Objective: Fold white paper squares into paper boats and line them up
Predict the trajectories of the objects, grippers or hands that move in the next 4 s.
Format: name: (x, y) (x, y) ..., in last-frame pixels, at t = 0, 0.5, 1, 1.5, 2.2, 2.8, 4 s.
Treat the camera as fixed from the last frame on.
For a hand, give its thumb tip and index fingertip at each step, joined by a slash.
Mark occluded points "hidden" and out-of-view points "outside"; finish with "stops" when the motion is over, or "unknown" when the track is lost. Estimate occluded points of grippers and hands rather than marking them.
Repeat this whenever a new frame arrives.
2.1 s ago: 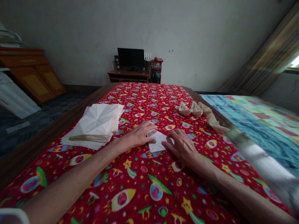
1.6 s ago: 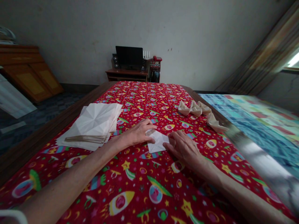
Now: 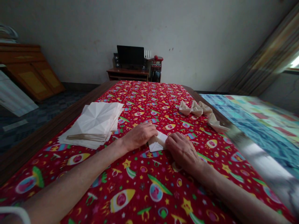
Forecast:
left hand: (154, 136)/(155, 138) (143, 140)/(158, 138) (158, 154)/(164, 145) (147, 145)/(151, 137) (154, 140)/(156, 126) (151, 139)/(153, 135) (152, 150)/(156, 146)
right hand: (168, 144)/(169, 148) (167, 153)/(162, 151) (166, 154)/(165, 155) (173, 154)/(171, 157) (169, 146)/(169, 136) (168, 146)/(169, 130) (169, 152)/(165, 150)

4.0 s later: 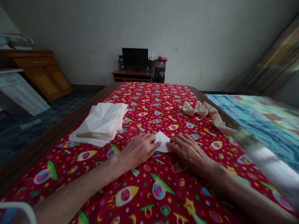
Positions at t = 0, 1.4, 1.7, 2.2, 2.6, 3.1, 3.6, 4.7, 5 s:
folded white paper: (162, 142) (161, 140) (161, 140) (162, 138) (161, 137) (162, 139) (156, 140) (154, 131) (159, 131)
left hand: (156, 149)/(159, 146) (148, 139)/(144, 144) (149, 139)/(152, 134) (162, 157)/(168, 144) (164, 159)/(169, 146) (152, 156)/(158, 145) (143, 140)/(149, 135) (160, 137)/(159, 139) (158, 139)/(159, 138)
right hand: (173, 152)/(169, 149) (176, 143)/(179, 146) (175, 142)/(180, 146) (175, 142)/(181, 147) (173, 151)/(166, 141) (175, 157)/(168, 150) (161, 147)/(162, 147) (166, 139)/(165, 142) (166, 137)/(165, 133)

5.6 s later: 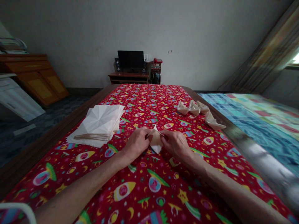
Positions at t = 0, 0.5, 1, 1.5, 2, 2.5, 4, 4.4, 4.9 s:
left hand: (152, 135)/(154, 138) (149, 141)/(156, 137) (150, 142)/(156, 136) (151, 144)/(155, 142) (148, 148)/(154, 144) (140, 145)/(152, 139) (139, 153)/(156, 147) (141, 157)/(158, 150) (151, 148)/(153, 146)
right hand: (163, 137)/(161, 139) (163, 140)/(161, 143) (164, 143)/(160, 143) (165, 146)/(158, 141) (167, 154)/(158, 151) (168, 154)/(161, 154) (169, 153)/(162, 152) (163, 154)/(158, 153) (164, 152)/(157, 148)

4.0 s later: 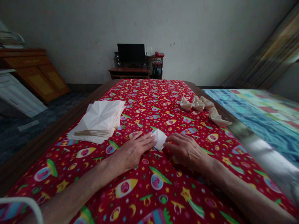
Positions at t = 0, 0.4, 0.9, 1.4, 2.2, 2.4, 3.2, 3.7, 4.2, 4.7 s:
left hand: (140, 150)/(158, 144) (143, 153)/(160, 147) (153, 144)/(155, 143) (154, 143)/(156, 141) (152, 136)/(149, 139) (152, 135)/(149, 138) (148, 134)/(148, 136) (155, 149)/(162, 141) (153, 150)/(159, 140) (145, 135)/(145, 139)
right hand: (171, 150)/(165, 149) (165, 151)/(160, 150) (166, 149)/(159, 145) (164, 148)/(161, 148) (162, 135)/(164, 138) (162, 134)/(165, 138) (161, 134)/(165, 138) (161, 134)/(165, 138) (164, 151)/(156, 142) (166, 148)/(162, 144)

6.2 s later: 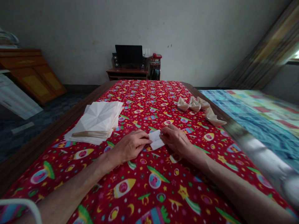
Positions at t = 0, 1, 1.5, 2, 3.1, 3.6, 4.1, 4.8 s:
folded white paper: (156, 139) (156, 139) (156, 138) (157, 137) (157, 135) stops
left hand: (147, 143)/(154, 144) (145, 148)/(158, 149) (147, 143)/(156, 140) (151, 143)/(156, 141) (152, 133)/(150, 136) (156, 145)/(164, 137) (157, 148)/(163, 140) (151, 147)/(156, 139)
right hand: (163, 135)/(162, 135) (162, 142)/(161, 142) (162, 148)/(159, 149) (162, 147)/(161, 147) (164, 135)/(167, 138) (163, 135)/(167, 138) (162, 139)/(162, 139) (167, 152)/(158, 144)

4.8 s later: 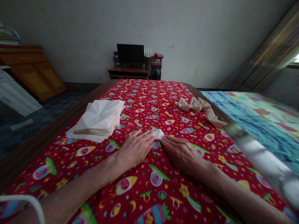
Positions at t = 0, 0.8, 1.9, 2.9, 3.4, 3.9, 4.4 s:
folded white paper: (158, 134) (154, 133) (155, 131) (157, 133) (159, 137) (158, 139) (160, 141)
left hand: (152, 145)/(157, 138) (145, 134)/(150, 133) (152, 135)/(153, 133) (155, 137)/(161, 134) (153, 137)/(160, 131) (153, 138)/(154, 139) (155, 143)/(162, 139)
right hand: (168, 151)/(159, 143) (160, 137)/(161, 140) (163, 135)/(163, 137) (160, 136)/(161, 137) (164, 138)/(161, 133) (165, 141)/(163, 141) (170, 146)/(163, 141)

